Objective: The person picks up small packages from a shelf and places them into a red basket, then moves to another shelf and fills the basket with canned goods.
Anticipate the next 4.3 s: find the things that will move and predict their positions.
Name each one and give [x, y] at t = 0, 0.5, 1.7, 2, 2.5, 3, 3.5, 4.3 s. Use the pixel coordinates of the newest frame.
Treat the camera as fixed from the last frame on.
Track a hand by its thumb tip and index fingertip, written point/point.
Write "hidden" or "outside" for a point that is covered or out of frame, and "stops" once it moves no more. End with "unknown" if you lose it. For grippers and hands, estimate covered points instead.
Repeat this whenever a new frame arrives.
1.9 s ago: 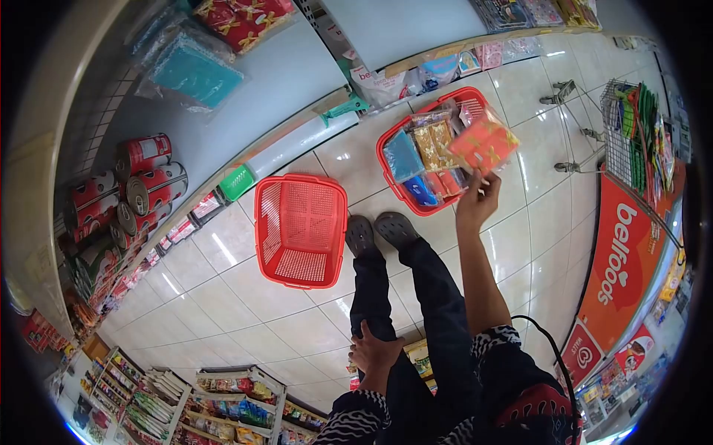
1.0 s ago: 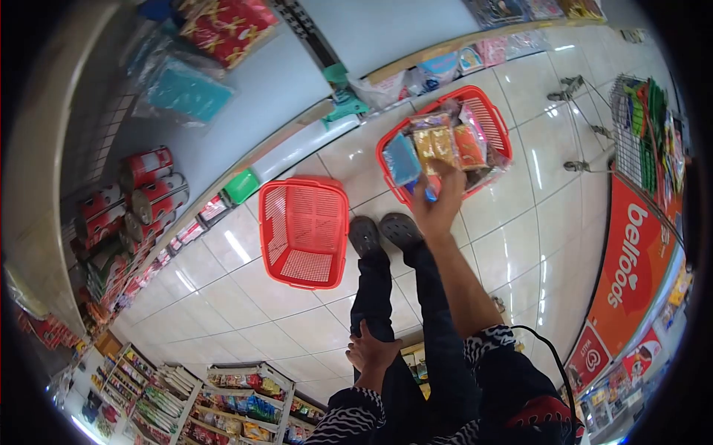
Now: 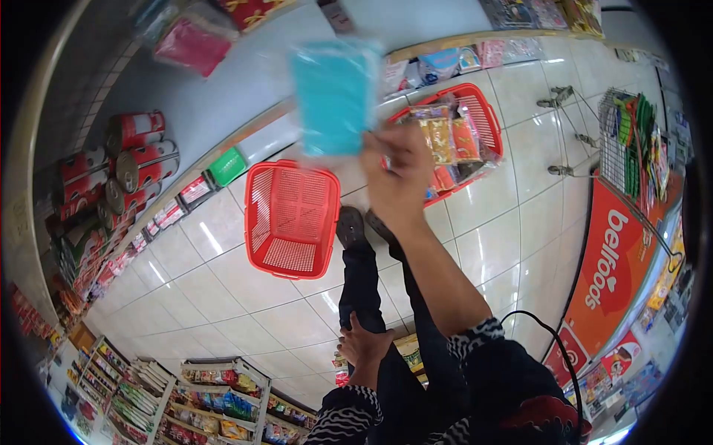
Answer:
teal packet in clear wrap: [332, 98] [481, 140] [482, 133] stops
red packet with gold pattern: [254, 8] [254, 8] [254, 8] [259, 18] [318, 28] [501, 160] [478, 115] [484, 111]
left hand: [389, 335]/[351, 316] [390, 334]/[351, 312] [382, 334]/[345, 315] [377, 336]/[342, 317] [375, 338]/[340, 316] [379, 337]/[345, 312] [385, 330]/[351, 307] [389, 331]/[352, 311]
right hand: [363, 142]/[378, 137] [489, 155]/[487, 156] [255, 44]/[278, 20] [295, 5]/outside [358, 14]/[364, 16] [510, 178]/[509, 186] [487, 134]/[483, 138] [255, 56]/[271, 42]

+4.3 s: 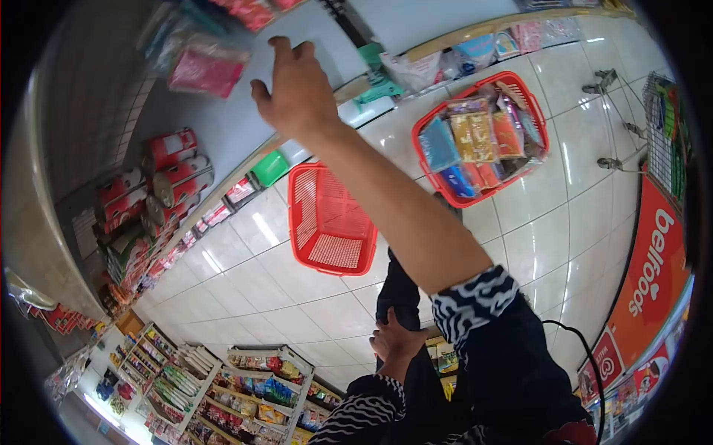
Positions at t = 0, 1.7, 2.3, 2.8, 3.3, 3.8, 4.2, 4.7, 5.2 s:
left hand: [423, 333]/[389, 311] [386, 365]/[377, 357] [342, 403]/[345, 386] [327, 424]/[333, 410] [330, 421]/[329, 407] [325, 396]/[329, 389] [296, 390]/[297, 385] [280, 379]/[269, 381] [282, 377]/[294, 371]
right hand: [265, 74]/[279, 57] [515, 305]/[514, 310] [460, 343]/[460, 337] [422, 387]/[417, 377] [482, 374]/[478, 375] [471, 376]/[473, 365] [403, 385]/[408, 373] [380, 383]/[384, 378] [404, 370]/[408, 359]

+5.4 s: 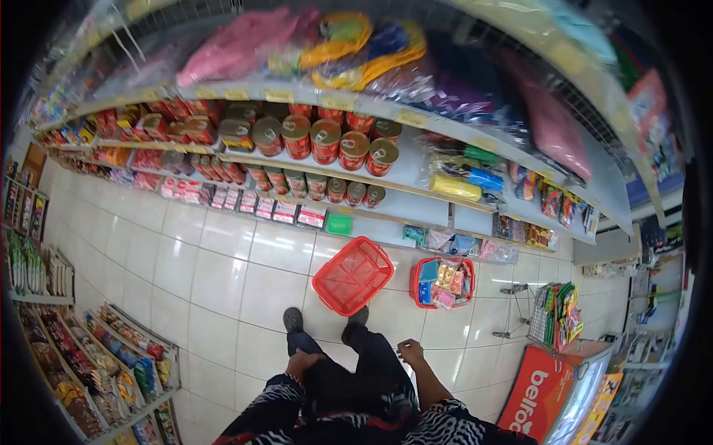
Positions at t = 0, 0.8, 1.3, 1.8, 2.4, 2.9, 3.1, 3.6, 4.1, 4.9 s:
red and white can: hidden [352, 172] [355, 262] [329, 284] [324, 272] stops
red and white can: hidden [357, 192] [357, 192] [357, 192] [357, 192] [354, 195] [356, 202] [344, 269] [333, 293] [306, 278]
left hand: [323, 360]/[310, 348] [324, 354]/[300, 353] [325, 357]/[301, 357] [323, 363]/[298, 360] [327, 360]/[301, 356] [328, 361]/[302, 357] [329, 361]/[302, 357] [328, 360]/[301, 356] [326, 363]/[300, 359] [324, 356]/[299, 352]
right hand: [397, 342]/[398, 345] [352, 165]/[367, 150] [357, 265]/[368, 255] [321, 284]/[330, 276] [348, 215]/[355, 206] [350, 202]/[356, 193] [346, 210]/[353, 204] [341, 274]/[353, 261] [327, 295]/[338, 288] [346, 242]/[350, 236]

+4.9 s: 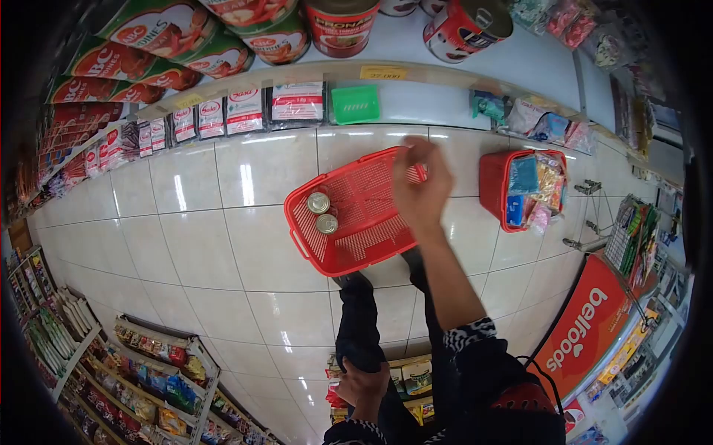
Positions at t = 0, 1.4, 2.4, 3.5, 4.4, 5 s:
red and white can: [399, 6] [390, 198] [319, 246] [307, 246] stops
red and white can: [436, 6] [436, 6] hidden hidden outside [602, 135]
right hand: [397, 157]/[406, 143] [374, 216]/[410, 182] [320, 257]/[327, 236] [310, 239]/[313, 229] outside [629, 174]/[620, 136]

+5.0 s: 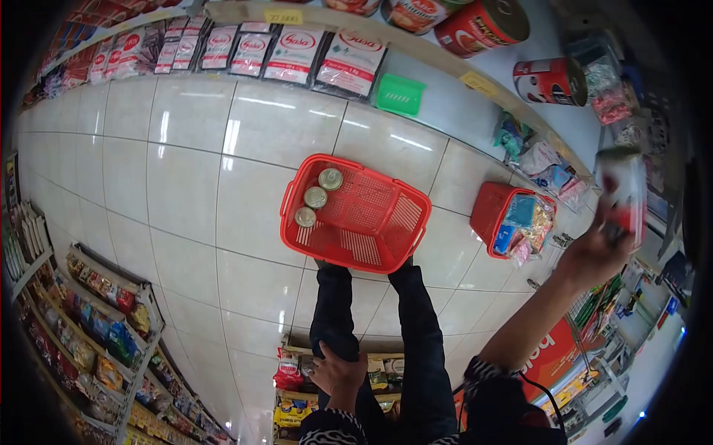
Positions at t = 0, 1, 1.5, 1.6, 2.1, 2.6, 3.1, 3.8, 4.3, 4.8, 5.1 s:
red and white can: [621, 200] [350, 184] stops
tall red can: hidden hidden outside outside [629, 52] [376, 217] [338, 203] stops
tall red can: hidden hidden hidden hidden outside hidden hidden hidden hidden outside [667, 104]
right hand: [631, 232]/[630, 206] [346, 187]/[360, 170] [510, 46]/[566, 42] unknown

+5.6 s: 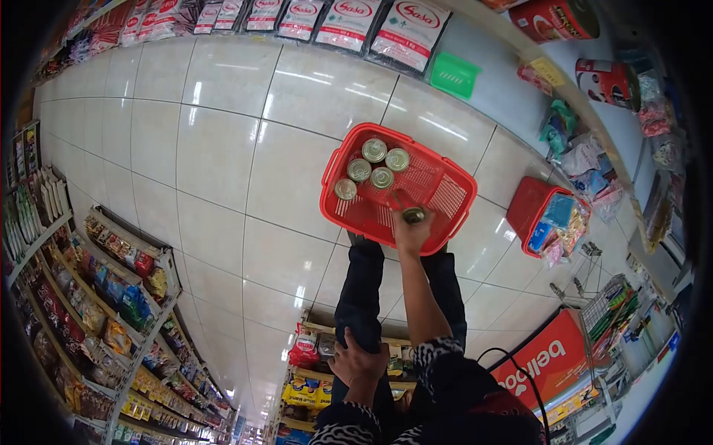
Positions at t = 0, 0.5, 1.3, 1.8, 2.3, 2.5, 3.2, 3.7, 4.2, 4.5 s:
tall red can: [408, 208] [371, 198] [377, 201] stops
green ABC sardine can: hidden hidden hidden [529, 160] [415, 207] [416, 190] [439, 169] [439, 169] [439, 169] hidden
right hand: [399, 207]/[420, 203] [363, 196]/[384, 189] unknown

